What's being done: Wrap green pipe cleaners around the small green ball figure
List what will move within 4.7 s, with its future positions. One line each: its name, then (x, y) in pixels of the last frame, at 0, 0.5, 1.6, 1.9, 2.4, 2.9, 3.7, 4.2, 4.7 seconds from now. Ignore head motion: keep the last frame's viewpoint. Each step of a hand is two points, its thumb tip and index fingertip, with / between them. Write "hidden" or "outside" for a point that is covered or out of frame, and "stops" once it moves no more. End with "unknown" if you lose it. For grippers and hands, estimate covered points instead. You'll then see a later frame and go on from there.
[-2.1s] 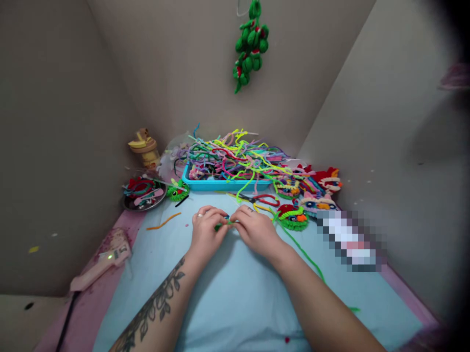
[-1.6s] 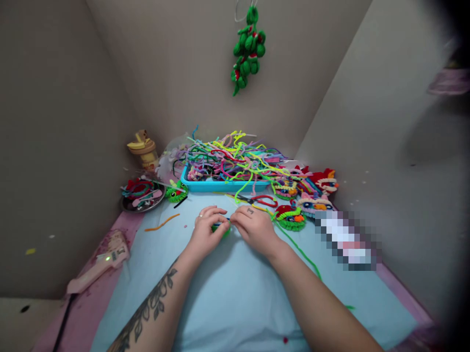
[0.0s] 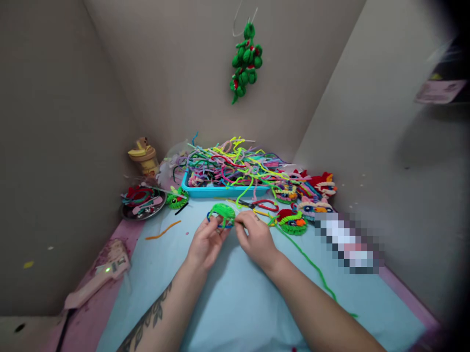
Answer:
green pipe cleaner: hidden (228, 224) (231, 224) (240, 227) (241, 225) (243, 224) hidden hidden hidden
left hand: (219, 217)/(218, 218) (224, 221)/(212, 227) (227, 220)/(220, 214) (226, 221)/(218, 214) (225, 222)/(218, 218) (220, 218)/(220, 215) (227, 225)/(212, 209) (226, 227)/(225, 216) (225, 225)/(222, 217)

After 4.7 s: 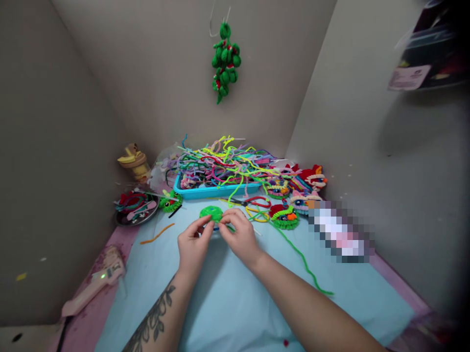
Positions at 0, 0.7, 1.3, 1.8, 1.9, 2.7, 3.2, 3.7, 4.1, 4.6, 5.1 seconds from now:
small green ball figure: (211, 215) (188, 207) (179, 204) (208, 211) (209, 211) (208, 211) (204, 209) (195, 208) (209, 212) stops
green pipe cleaner: hidden (218, 219) (215, 199) (230, 200) (231, 201) (229, 207) (220, 199) (216, 238) (230, 257) (211, 262) (206, 258)
left hand: (214, 225)/(211, 218) (188, 212)/(184, 208) (177, 210)/(171, 206) (205, 218)/(201, 213) (206, 218)/(203, 214) (211, 224)/(209, 218) (209, 223)/(207, 218) (197, 215)/(193, 211) (211, 221)/(207, 216) (209, 220)/(205, 214) (209, 220)/(203, 214)
right hand: (222, 223)/(220, 226) (236, 214)/(232, 206) (234, 213)/(235, 215) (231, 211)/(236, 212) (229, 212)/(234, 212) (217, 228)/(219, 222) (214, 229)/(220, 221) (214, 235)/(213, 236) (223, 221)/(220, 222) stops

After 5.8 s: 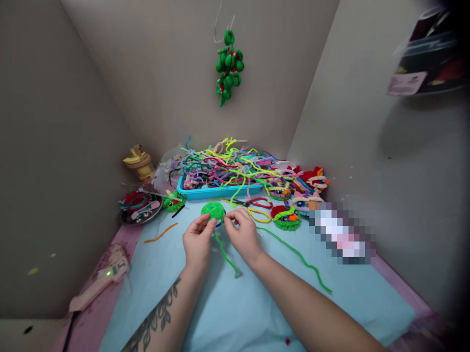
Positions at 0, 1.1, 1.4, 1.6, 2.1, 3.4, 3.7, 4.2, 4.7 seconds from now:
small green ball figure: (213, 212) (213, 211) (208, 209) (205, 211) (212, 211) (220, 215) (226, 209) (221, 213) (219, 214)
green pipe cleaner: (225, 254) (228, 249) (226, 239) (242, 214) (246, 235) (241, 201) (245, 203) (240, 206) (237, 208)
left hand: (216, 220)/(210, 216) (215, 220)/(209, 216) (210, 218)/(204, 215) (204, 215)/(198, 213) (210, 218)/(203, 215) (218, 223)/(210, 221) (214, 220)/(205, 215) (218, 220)/(207, 219) (219, 221)/(213, 214)
right hand: (228, 219)/(225, 221) (223, 219)/(226, 217) (216, 229)/(217, 236) (238, 210)/(238, 215) (219, 223)/(221, 215) (231, 212)/(233, 213) (233, 210)/(237, 213) (226, 217)/(228, 216) (228, 214)/(231, 220)

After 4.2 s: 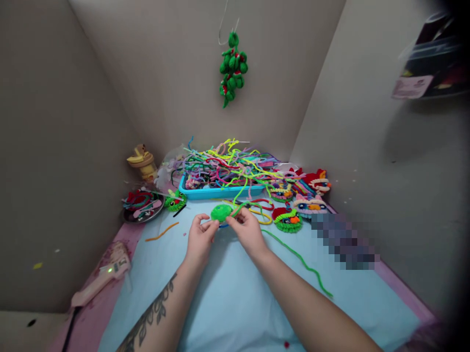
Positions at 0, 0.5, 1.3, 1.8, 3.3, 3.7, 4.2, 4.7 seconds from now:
small green ball figure: (222, 213) (220, 214) (211, 210) (211, 211) (219, 213) (213, 211) (218, 214) (217, 213)
green pipe cleaner: (241, 206) (239, 208) (235, 215) (235, 204) (237, 210) (229, 206) (229, 213) (233, 221)
left hand: (219, 220)/(209, 218) (220, 221)/(214, 214) (206, 216)/(203, 209) (206, 216)/(203, 209) (218, 220)/(214, 212) (211, 217)/(205, 210) (217, 219)/(211, 212) (217, 219)/(211, 213)
right hand: (227, 217)/(229, 216) (229, 215)/(232, 220) (239, 215)/(238, 215) (237, 211)/(238, 214) (231, 217)/(235, 219) (229, 219)/(233, 208) (219, 233)/(213, 236) (237, 212)/(236, 208)

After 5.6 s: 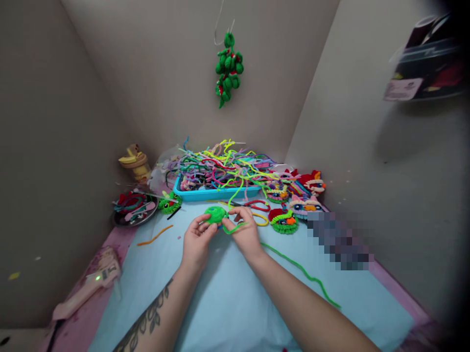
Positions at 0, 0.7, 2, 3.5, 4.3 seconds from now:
small green ball figure: (216, 215) (217, 214) (213, 216) (219, 217) (226, 213)
green pipe cleaner: (233, 231) (231, 216) (222, 208) (234, 202) (239, 198)
right hand: (225, 220)/(228, 215) (223, 218)/(223, 218) (222, 222)/(221, 219) (230, 214)/(232, 214) (236, 209)/(239, 215)

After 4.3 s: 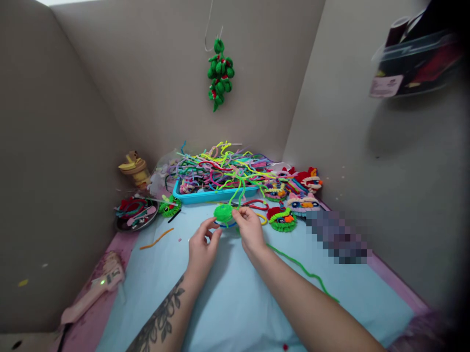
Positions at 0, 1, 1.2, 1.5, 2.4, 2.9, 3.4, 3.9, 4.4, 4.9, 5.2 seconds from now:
small green ball figure: (224, 214) (215, 218) (216, 218) (213, 218) (205, 217) (208, 217) (206, 214) (214, 217) (209, 216) stops
green pipe cleaner: (236, 198) (231, 202) (231, 202) (229, 206) (225, 208) (229, 215) (225, 215) (213, 234) (213, 231) (222, 226) (214, 250)
left hand: (220, 230)/(215, 218) (216, 226)/(211, 221) (217, 226)/(214, 221) (213, 224)/(211, 217) (206, 221)/(202, 216) (207, 222)/(203, 215) (204, 222)/(200, 215) (211, 224)/(208, 217) (211, 226)/(208, 219) (208, 224)/(205, 218) (207, 224)/(204, 218)
right hand: (234, 210)/(237, 215) (223, 219)/(229, 225) (223, 219)/(228, 225) (218, 227)/(219, 221) (231, 213)/(232, 220) (238, 212)/(231, 208) (230, 215)/(227, 212) (219, 224)/(227, 218) (213, 234)/(216, 229) (217, 231)/(217, 232) (207, 253)/(214, 253)

